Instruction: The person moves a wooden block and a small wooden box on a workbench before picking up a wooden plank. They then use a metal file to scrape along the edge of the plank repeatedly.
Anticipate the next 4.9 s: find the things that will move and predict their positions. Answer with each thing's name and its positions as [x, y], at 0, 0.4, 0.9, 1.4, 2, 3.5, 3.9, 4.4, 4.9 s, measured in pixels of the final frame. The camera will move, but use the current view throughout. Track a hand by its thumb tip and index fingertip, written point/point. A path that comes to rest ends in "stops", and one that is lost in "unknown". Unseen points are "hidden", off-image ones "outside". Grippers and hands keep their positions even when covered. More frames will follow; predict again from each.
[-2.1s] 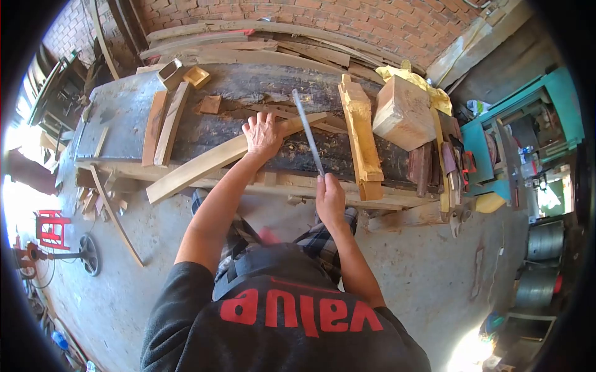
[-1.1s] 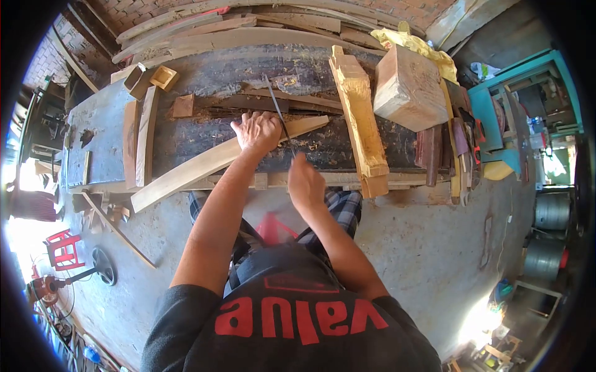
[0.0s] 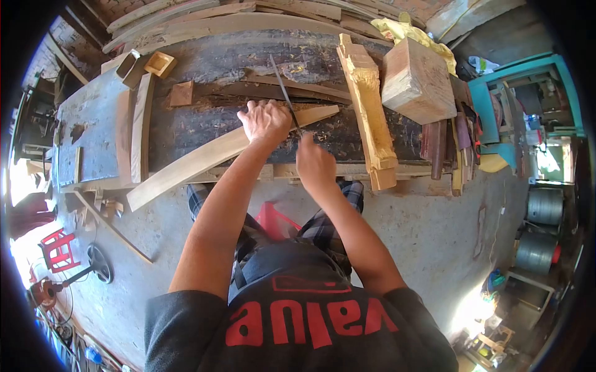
long thin metal file blade: [286, 95] [282, 90] [290, 109] [294, 117] [283, 98] [284, 104] [283, 104] [281, 102] [283, 93]
right hand: [302, 147]/[306, 147] [298, 135]/[304, 137] [305, 158]/[313, 158] [311, 174]/[318, 176] [298, 143]/[305, 143] [302, 157]/[307, 148] [303, 154]/[306, 147] [302, 147]/[309, 146] [299, 140]/[307, 142]

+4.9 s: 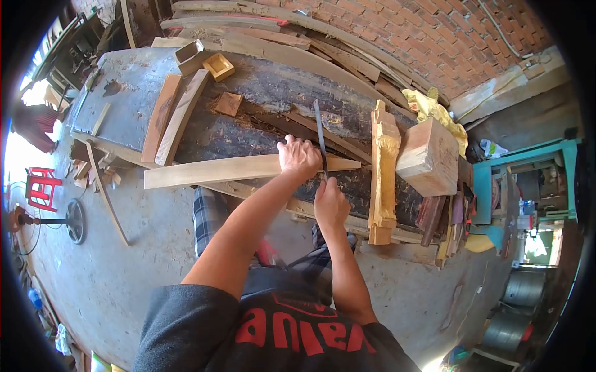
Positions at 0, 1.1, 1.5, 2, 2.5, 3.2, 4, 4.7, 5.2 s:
long thin metal file blade: [321, 139] [322, 143] [322, 143] [322, 136] [324, 162] [323, 142] [324, 158] [321, 137] [324, 160]
right hand: [322, 183]/[327, 187] [323, 187]/[328, 191] [324, 188]/[328, 192] [321, 178]/[325, 183] [324, 209]/[328, 213] [322, 183]/[327, 189] [323, 204]/[328, 207] [319, 179]/[325, 182] [324, 208]/[329, 211]

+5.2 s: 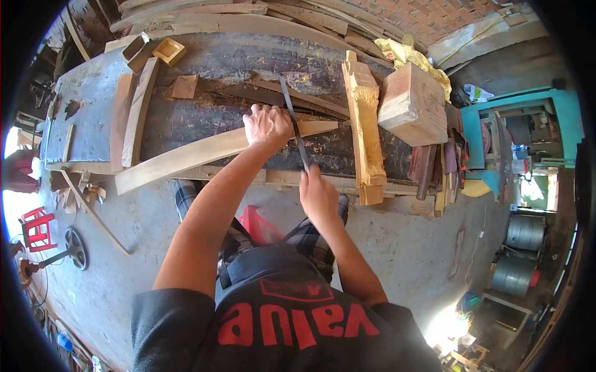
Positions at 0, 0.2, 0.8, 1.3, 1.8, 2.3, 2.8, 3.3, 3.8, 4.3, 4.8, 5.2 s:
long thin metal file blade: [295, 124] [290, 104] [295, 123] [296, 127] [289, 106] [286, 99] [291, 115] [295, 132] [289, 104] [288, 106] [294, 136] [295, 137]
right hand: [304, 175]/[310, 178] [296, 151]/[304, 152] [304, 173]/[310, 176] [304, 178]/[311, 180] [300, 159]/[307, 161] [295, 144]/[302, 144] [301, 165]/[307, 167] [302, 185]/[309, 187] [295, 155]/[303, 156] [293, 155]/[300, 156] [301, 189]/[309, 191] [301, 191]/[309, 193]

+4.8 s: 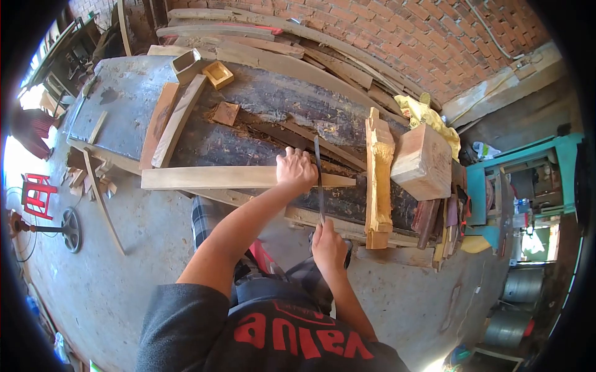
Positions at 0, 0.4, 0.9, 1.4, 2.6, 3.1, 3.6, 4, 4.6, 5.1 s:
long thin metal file blade: [319, 179] [319, 179] [319, 165] [319, 152] [320, 169] [319, 181] [320, 166] [320, 166] [320, 168] [320, 186]
right hand: [318, 226]/[324, 229] [318, 227]/[324, 230] [319, 205]/[325, 208] [317, 193]/[322, 196] [314, 216]/[318, 221] [313, 230]/[318, 232] [315, 212]/[320, 215] [315, 210]/[320, 214] [314, 212]/[320, 215] [316, 233]/[321, 235]

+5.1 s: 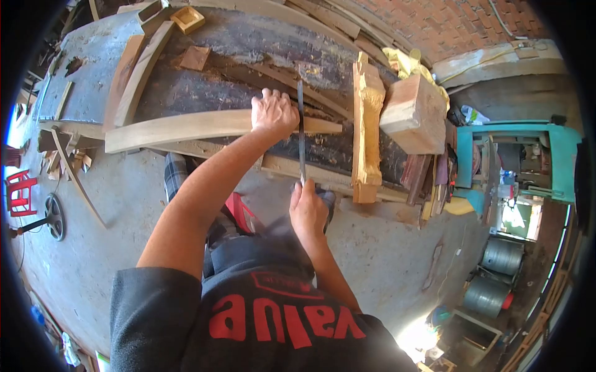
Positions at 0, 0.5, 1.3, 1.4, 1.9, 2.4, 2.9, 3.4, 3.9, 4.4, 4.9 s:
long tapered pale wooden plank: [221, 123] [223, 123] [225, 123] [224, 122] [222, 123] [224, 123] [227, 122] [227, 122] [228, 122] [222, 123] [205, 129]
long thin metal file blade: [302, 131] [301, 112] [301, 110] [300, 94] [300, 107] [302, 129] [301, 105] [303, 99] [301, 130] [345, 188] [335, 179]
right hand: [297, 185]/[304, 188] [299, 162]/[306, 164] [299, 159]/[305, 164] [296, 144]/[304, 148] [297, 154]/[305, 155] [299, 182]/[306, 185] [295, 152]/[302, 157] [295, 147]/[302, 152] [296, 184]/[303, 186] [339, 258]/[345, 263] [331, 242]/[331, 248]

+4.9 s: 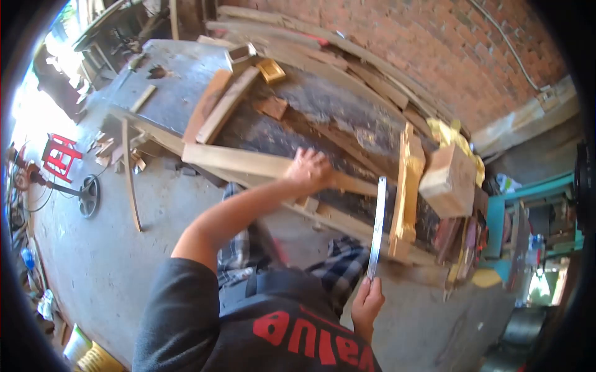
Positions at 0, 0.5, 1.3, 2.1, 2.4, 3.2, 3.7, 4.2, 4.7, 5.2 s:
long tapered pale wooden plank: [277, 168] [285, 176] [297, 171] [302, 172] [299, 172] [297, 171] stops
long thin metal file blade: [378, 226] [380, 226] [360, 180] [358, 164] [357, 168] [359, 160] [358, 176] [356, 185] [358, 160] [357, 171]
left hand: [332, 184]/[325, 168] [337, 201]/[338, 179] [354, 169]/[344, 168] stops
right hand: [367, 279]/[366, 286] [369, 276]/[367, 284] [354, 223]/[356, 227] [352, 205]/[356, 210] [350, 214]/[354, 218] [350, 203]/[356, 206] [349, 219]/[355, 224] [349, 229]/[354, 234] [352, 202]/[357, 205] [349, 213]/[354, 218]

